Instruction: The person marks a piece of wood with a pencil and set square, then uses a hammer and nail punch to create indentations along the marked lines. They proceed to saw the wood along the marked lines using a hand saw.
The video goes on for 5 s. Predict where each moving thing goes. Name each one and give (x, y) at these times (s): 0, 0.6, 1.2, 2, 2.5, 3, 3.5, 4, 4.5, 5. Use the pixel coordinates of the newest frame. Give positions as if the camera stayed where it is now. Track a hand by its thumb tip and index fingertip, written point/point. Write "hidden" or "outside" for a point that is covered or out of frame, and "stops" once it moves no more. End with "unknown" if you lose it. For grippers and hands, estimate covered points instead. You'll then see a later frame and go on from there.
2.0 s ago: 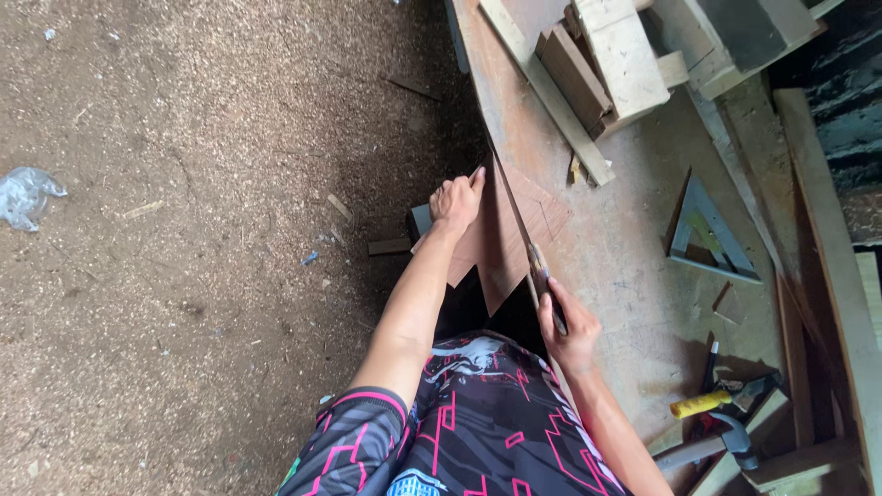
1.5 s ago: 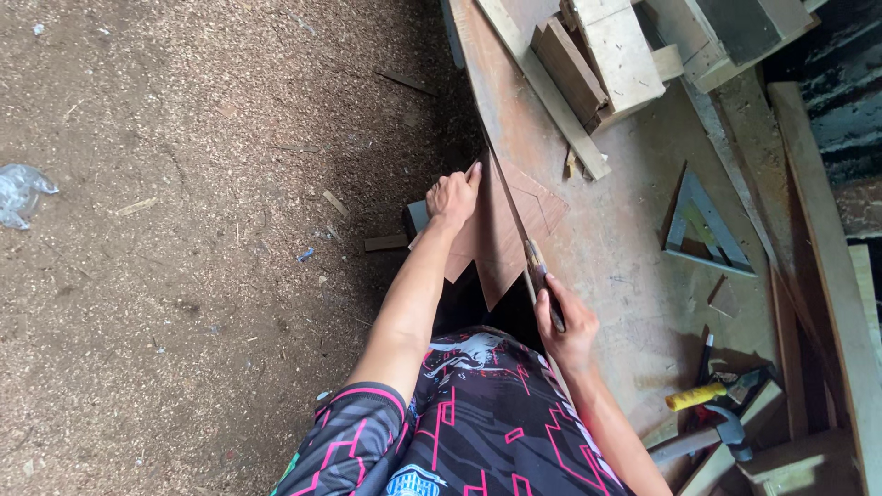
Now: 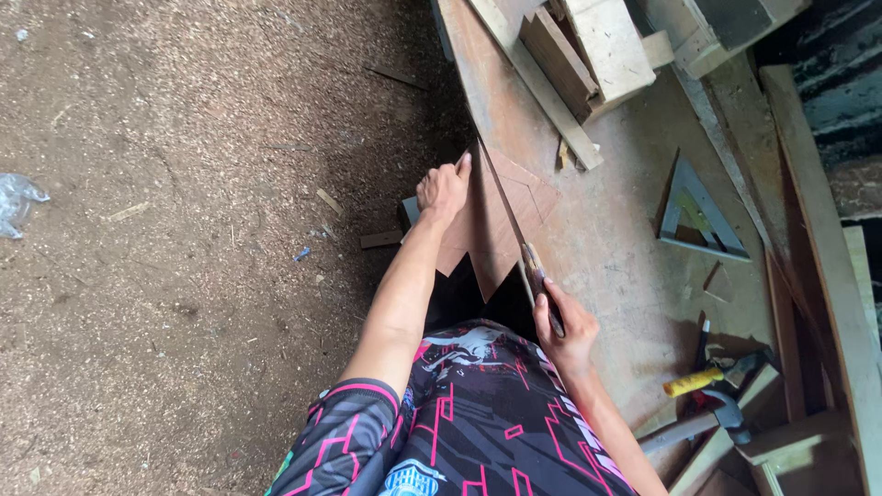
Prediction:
hand saw with wooden handle: (518, 231) (522, 245) (517, 223) (513, 227) (517, 243) (516, 230) (511, 210) (508, 206) (506, 204) (510, 212)
right hand: (541, 301)/(548, 285) (547, 316)/(553, 301) (541, 288)/(547, 273) (536, 293)/(541, 278) (543, 309)/(549, 294) (542, 296)/(548, 282) (535, 276)/(540, 261) (532, 272)/(538, 257) (528, 267)/(534, 252) (533, 276)/(539, 261)

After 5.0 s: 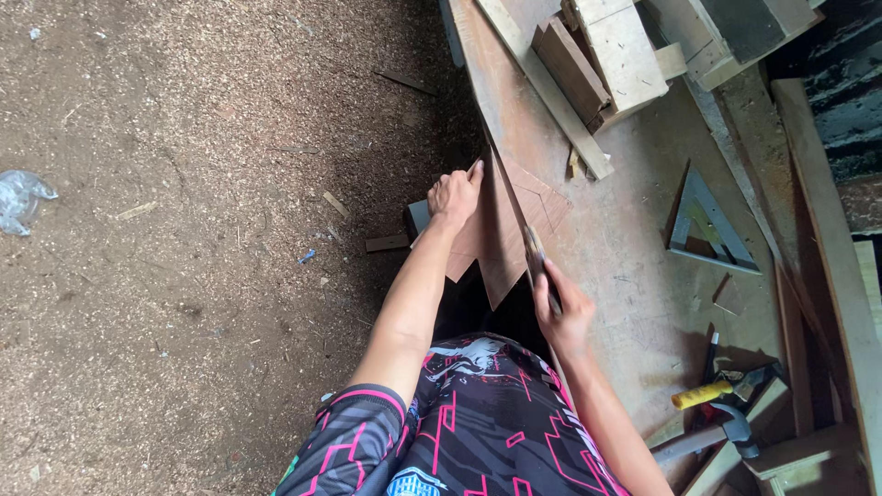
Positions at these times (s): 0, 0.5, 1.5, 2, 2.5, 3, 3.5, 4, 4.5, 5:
hand saw with wooden handle: (520, 214) (527, 234) (523, 234) (531, 248) (533, 256) (524, 233) (519, 217) (520, 224) (531, 257) (529, 264)
right hand: (542, 278)/(548, 263) (553, 300)/(558, 285) (540, 300)/(548, 284) (554, 322)/(562, 305) (554, 322)/(562, 305) (546, 300)/(552, 284) (539, 283)/(546, 268) (542, 293)/(550, 279) (555, 329)/(564, 313) (554, 341)/(561, 324)

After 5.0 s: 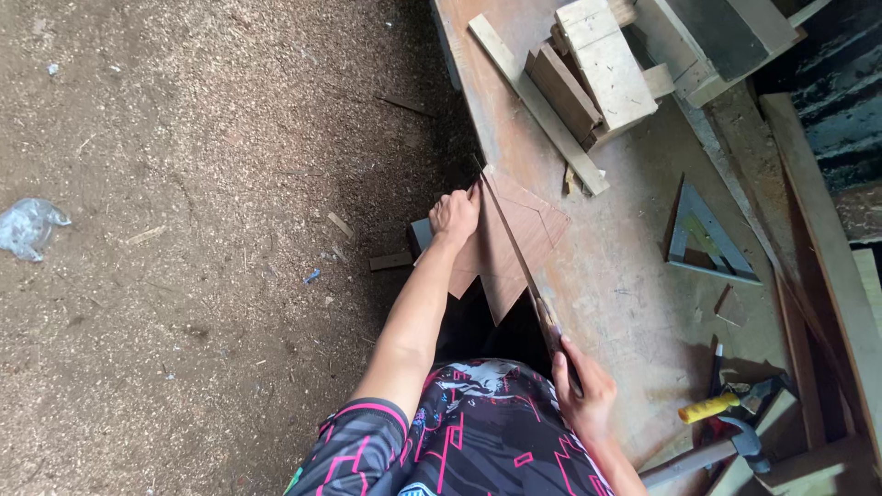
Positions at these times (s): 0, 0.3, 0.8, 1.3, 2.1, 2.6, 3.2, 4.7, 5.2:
hand saw with wooden handle: (531, 281) (533, 267) (531, 268) (536, 281) (522, 251) (535, 279) (529, 272) (525, 257) (525, 273)
right hand: (558, 356)/(564, 340) (561, 345)/(566, 329) (558, 341)/(563, 327) (561, 353)/(567, 336) (546, 316)/(551, 301) (560, 345)/(566, 332) (553, 342)/(558, 326) (551, 323)/(555, 308) (549, 342)/(557, 326)

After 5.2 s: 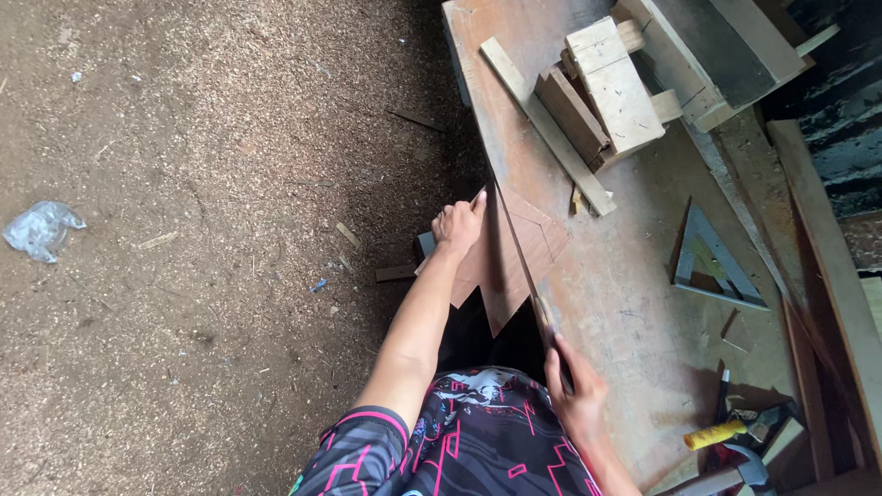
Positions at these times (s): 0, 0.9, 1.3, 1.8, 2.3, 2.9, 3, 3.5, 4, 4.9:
hand saw with wooden handle: (531, 282) (528, 271) (515, 240) (512, 227) (530, 285) (528, 278) (531, 287) (512, 226) (510, 224) (532, 276)
right hand: (553, 352)/(561, 336) (548, 335)/(556, 321) (533, 306)/(539, 290) (528, 283)/(533, 268) (550, 353)/(556, 338) (547, 346)/(553, 331) (552, 352)/(558, 338) (530, 284)/(536, 268) (534, 284)/(540, 270) (551, 345)/(560, 329)

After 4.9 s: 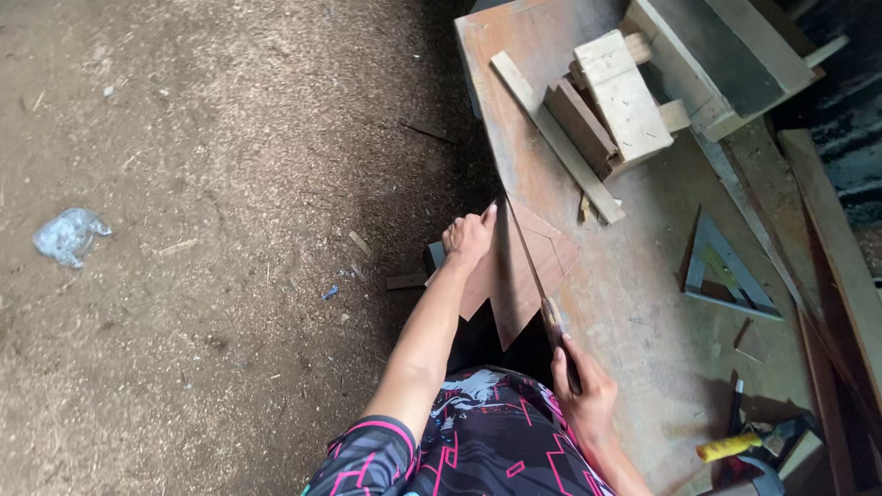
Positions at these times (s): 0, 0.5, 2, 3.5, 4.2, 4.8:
hand saw with wooden handle: (537, 282) (523, 242) (523, 238) (524, 246) (540, 290) (540, 296)
right hand: (558, 352)/(566, 335) (538, 301)/(546, 284) (534, 295)/(542, 278) (539, 305)/(547, 288) (560, 363)/(568, 345) (561, 370)/(568, 351)

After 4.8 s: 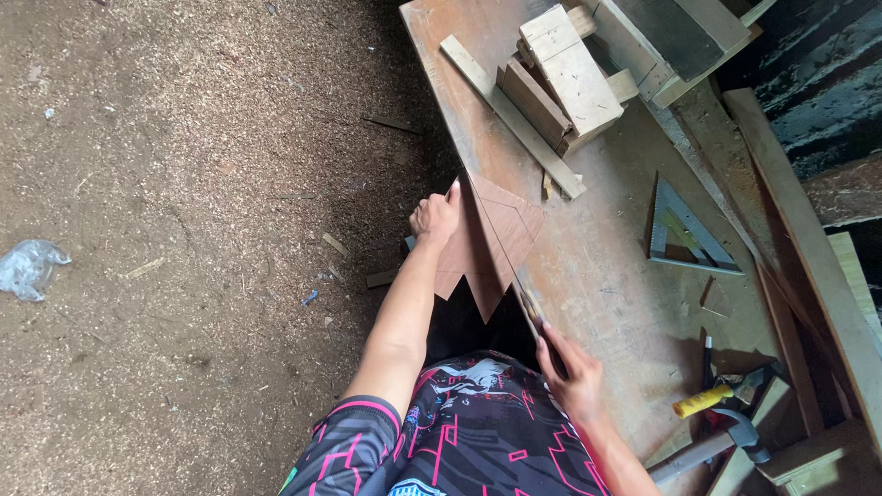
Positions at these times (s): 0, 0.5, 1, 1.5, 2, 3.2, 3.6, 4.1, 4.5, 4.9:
hand saw with wooden handle: (514, 273) (491, 226) (507, 271) (510, 273) (519, 290) (528, 296) (524, 285) (522, 299) (530, 308) (533, 307)
right hand: (541, 343)/(545, 323) (512, 277)/(519, 261) (526, 331)/(530, 315) (536, 337)/(541, 321) (542, 356)/(548, 340) (557, 363)/(563, 350) (552, 355)/(556, 338) (551, 368)/(554, 350) (559, 376)/(562, 359) (561, 376)/(564, 359)

